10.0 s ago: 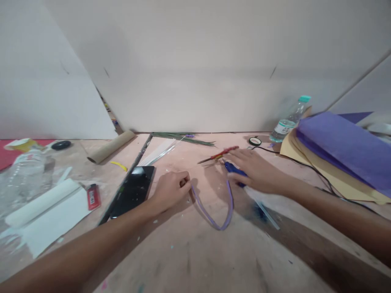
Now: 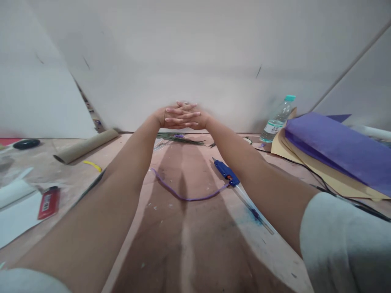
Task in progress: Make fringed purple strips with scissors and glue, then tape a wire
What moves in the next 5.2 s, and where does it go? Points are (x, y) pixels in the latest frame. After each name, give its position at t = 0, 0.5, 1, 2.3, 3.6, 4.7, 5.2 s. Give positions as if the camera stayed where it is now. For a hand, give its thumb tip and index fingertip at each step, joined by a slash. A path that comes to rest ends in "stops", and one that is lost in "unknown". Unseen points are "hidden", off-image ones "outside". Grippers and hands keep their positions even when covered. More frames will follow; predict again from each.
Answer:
blue glue gun: (226, 173) (226, 173) (229, 172) (242, 152) (249, 153) stops
orange utility knife: hidden (267, 179) (236, 165) hidden hidden hidden hidden
left hand: (194, 122)/(198, 115) (203, 128)/(208, 122) (188, 193)/(187, 195) (154, 156)/(150, 153) (154, 149)/(156, 147) (153, 147)/(153, 148) (161, 159)/(159, 163)
right hand: (180, 128)/(175, 121) (195, 136)/(181, 129) (246, 178)/(229, 164) (251, 163)/(241, 156) (254, 158)/(250, 150) (259, 155)/(251, 150) (255, 158)/(250, 150)

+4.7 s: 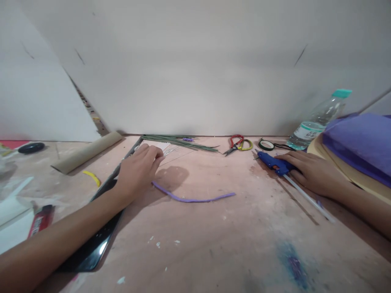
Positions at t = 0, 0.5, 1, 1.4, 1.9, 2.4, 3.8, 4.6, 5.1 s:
purple paper strip: (191, 201) (191, 201) (191, 201) (191, 201) (195, 213) (213, 231) (199, 184) (199, 136) (199, 136)
thin floral wire: hidden hidden hidden (180, 181) (190, 201) (229, 204) (215, 126) (223, 247) (207, 201)
left hand: (158, 157)/(159, 157) (167, 170)/(166, 173) (172, 175)/(169, 177) (171, 193)/(166, 197) (186, 203)/(182, 203) (209, 240)/(205, 239) (192, 211)/(193, 203) (241, 281)/outside (230, 259)/(226, 282)
right hand: (288, 167)/(276, 158) (281, 169)/(274, 158) (282, 168)/(275, 157) (257, 185)/(246, 180) (225, 209)/(237, 223) (219, 233)/(238, 257) (220, 193)/(226, 212) unknown

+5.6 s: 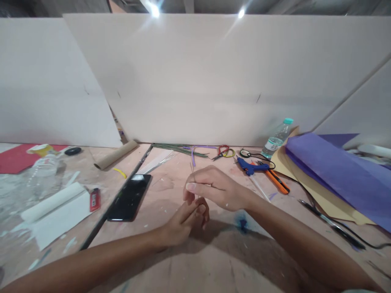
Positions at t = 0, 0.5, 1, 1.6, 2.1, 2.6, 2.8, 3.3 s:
thin floral wire: (195, 186) (200, 191) (201, 191) (187, 197) (184, 163) (203, 199) (209, 194) (208, 192)
left hand: (209, 216)/(213, 207) (209, 228)/(214, 223) (210, 227)/(215, 225) (209, 226)/(214, 217) (194, 189)/(199, 187) (186, 180)/(185, 187) (182, 165)/(168, 166) (171, 145)/(152, 159)
right hand: (184, 186)/(186, 205) (185, 182)/(186, 202) (191, 166)/(195, 188) (167, 165)/(193, 186) (179, 176)/(189, 185) (187, 174)/(201, 187) (193, 163)/(211, 180) (195, 162)/(210, 179)

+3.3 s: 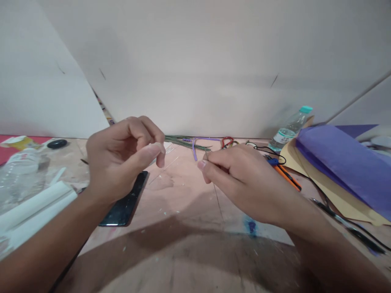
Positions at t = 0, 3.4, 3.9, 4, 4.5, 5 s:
thin floral wire: (218, 199) (223, 210) stops
black smartphone: (124, 207) (180, 208) (180, 199) (180, 199) (181, 200) (184, 202)
left hand: (170, 143)/(143, 161) (179, 182)/(180, 172) (177, 178)/(176, 169) (176, 178)/(176, 168) (173, 176)/(172, 170) (177, 184)/(175, 172)
right hand: (202, 163)/(222, 186) (194, 213)/(187, 199) (198, 208)/(197, 191) (196, 207)/(196, 189) (192, 209)/(193, 191) (192, 214)/(198, 190)

